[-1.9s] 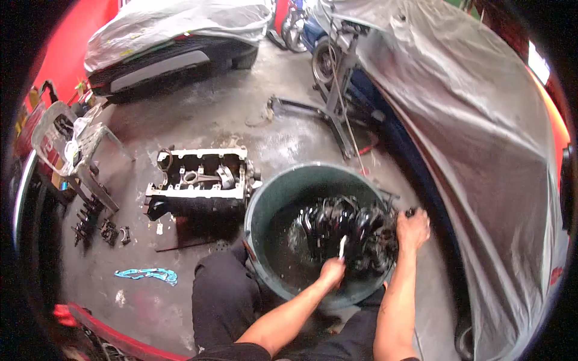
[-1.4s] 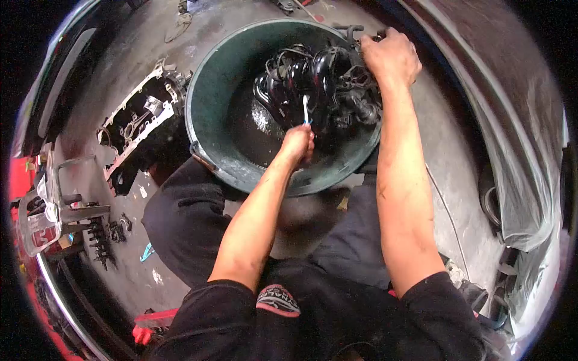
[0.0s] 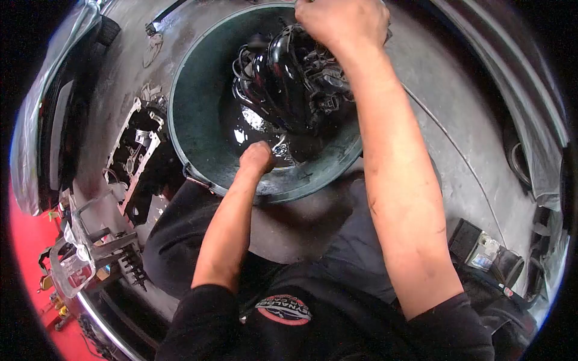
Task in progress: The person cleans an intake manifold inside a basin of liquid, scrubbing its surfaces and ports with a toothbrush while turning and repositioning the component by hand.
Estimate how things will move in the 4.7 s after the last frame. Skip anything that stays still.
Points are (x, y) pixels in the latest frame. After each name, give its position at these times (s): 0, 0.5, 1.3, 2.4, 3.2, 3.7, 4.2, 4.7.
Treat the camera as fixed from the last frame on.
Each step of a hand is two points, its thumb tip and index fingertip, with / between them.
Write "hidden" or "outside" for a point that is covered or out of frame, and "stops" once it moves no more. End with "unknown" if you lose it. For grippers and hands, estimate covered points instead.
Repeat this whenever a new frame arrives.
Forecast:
black intake manifold: (296, 77) (313, 74) (315, 73) (309, 75) (306, 77) (298, 73) (299, 71) (295, 74)
white and blue toothbrush: (275, 147) (305, 100) (293, 110) (263, 77) (247, 96) (238, 109) (269, 55) (267, 49)
left hand: (269, 154)/(266, 154) (309, 119)/(300, 127) (282, 118)/(271, 123) (261, 94)/(262, 109) (250, 155)/(245, 158) (236, 124)/(232, 127) (273, 70)/(270, 79) (257, 66)/(253, 69)
right hand: outside (343, 6)/(338, 0) (342, 2)/outside (313, 5)/outside outside outside (309, 4)/outside (306, 3)/outside

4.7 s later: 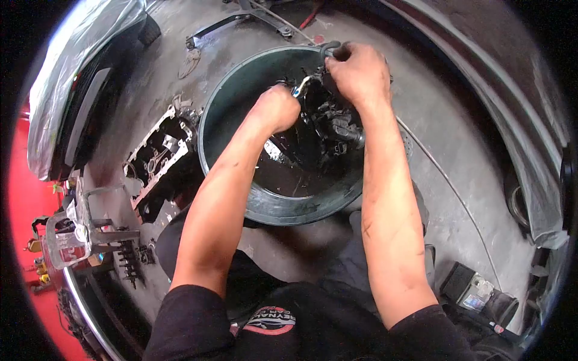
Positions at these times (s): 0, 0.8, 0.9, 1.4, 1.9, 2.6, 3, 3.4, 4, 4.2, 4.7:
black intake manifold: (319, 116) (313, 115) (317, 117) (309, 119) (312, 120) (331, 122) (328, 121) (320, 124) (325, 118) stops
white and blue toothbrush: (298, 90) (286, 70) (300, 81) (289, 83) (295, 106) (303, 139) (301, 143) (321, 154) (318, 162) (315, 173) (321, 161)
left hand: (289, 103)/(284, 105) (278, 86)/(276, 86) (282, 91)/(280, 91) (281, 93)/(279, 101) (269, 175)/(266, 176) (289, 130)/(280, 127) (288, 147)/(280, 146) (313, 166)/(306, 169) (317, 173)/(310, 177) (313, 183)/(305, 186) (318, 172)/(311, 177)
right hand: (335, 59)/(341, 52) (327, 61)/(334, 56) (331, 58)/(338, 53) (327, 58)/(335, 54) (338, 52)/(344, 52) (361, 55)/(353, 50) (356, 58)/(351, 52) (349, 60)/(346, 53) stops

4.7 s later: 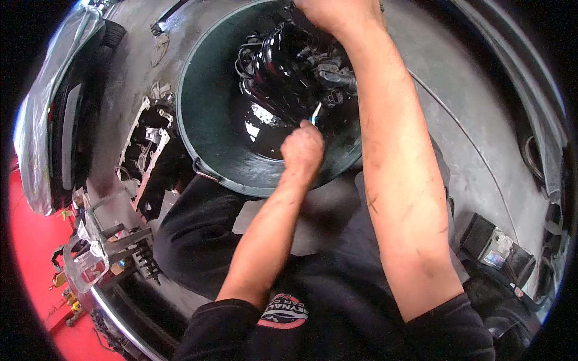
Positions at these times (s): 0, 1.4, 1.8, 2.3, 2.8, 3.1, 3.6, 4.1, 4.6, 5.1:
black intake manifold: (298, 69) (293, 77) (294, 81) (291, 80) (293, 80) (290, 80) (289, 83) (275, 81) (276, 82) (286, 82)
white and blue toothbrush: (314, 117) (320, 132) (306, 114) (319, 119) (302, 105) (313, 130) (316, 122) (317, 128) (325, 120) (319, 117)
left hand: (312, 131)/(306, 137) (317, 143)/(317, 145) (298, 123)/(297, 116) (309, 118)/(307, 116) (309, 102)/(303, 102) (315, 127)/(313, 122) (319, 140)/(323, 133) (319, 132)/(324, 135) (332, 117)/(339, 125) (310, 131)/(307, 133)

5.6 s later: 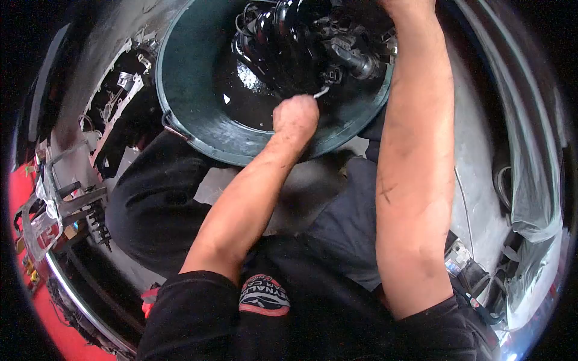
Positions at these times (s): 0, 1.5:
white and blue toothbrush: (318, 95) (302, 113)
left hand: (305, 107)/(304, 110) (291, 119)/(287, 123)

